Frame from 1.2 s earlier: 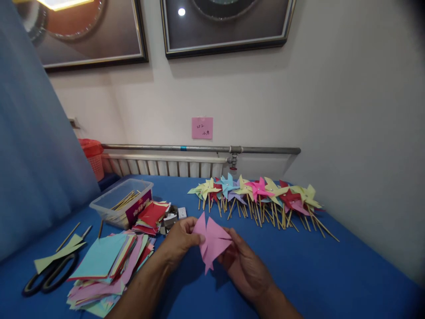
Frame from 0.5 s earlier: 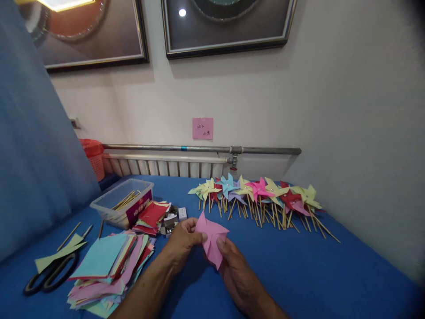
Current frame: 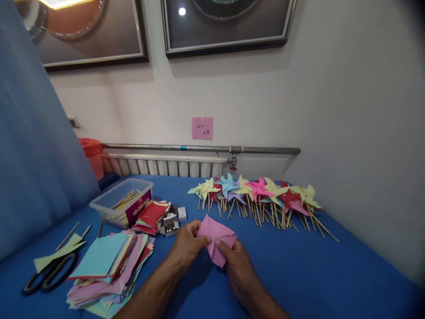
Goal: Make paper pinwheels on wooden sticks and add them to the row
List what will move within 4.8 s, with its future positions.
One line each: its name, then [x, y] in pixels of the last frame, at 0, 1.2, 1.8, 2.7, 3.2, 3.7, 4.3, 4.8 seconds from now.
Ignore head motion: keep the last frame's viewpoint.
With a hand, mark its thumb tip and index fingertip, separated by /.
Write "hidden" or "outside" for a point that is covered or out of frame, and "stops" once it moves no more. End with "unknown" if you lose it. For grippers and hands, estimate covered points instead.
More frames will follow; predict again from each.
pink cut paper square: [216, 239] [217, 241] [220, 243] [222, 245] [222, 246] [221, 246] [217, 241] [216, 243]
left hand: [213, 240]/[208, 233] [215, 241]/[211, 236] [206, 236]/[211, 239] [209, 240]/[216, 243] [209, 241]/[213, 243] [210, 240]/[213, 240] [214, 233]/[207, 242] [212, 241]/[206, 242]
right hand: [216, 236]/[210, 233] [215, 235]/[212, 234] [214, 236]/[211, 235] [215, 238]/[214, 241] [216, 236]/[215, 242] [215, 236]/[213, 238] [215, 239]/[213, 242] [214, 241]/[212, 242]

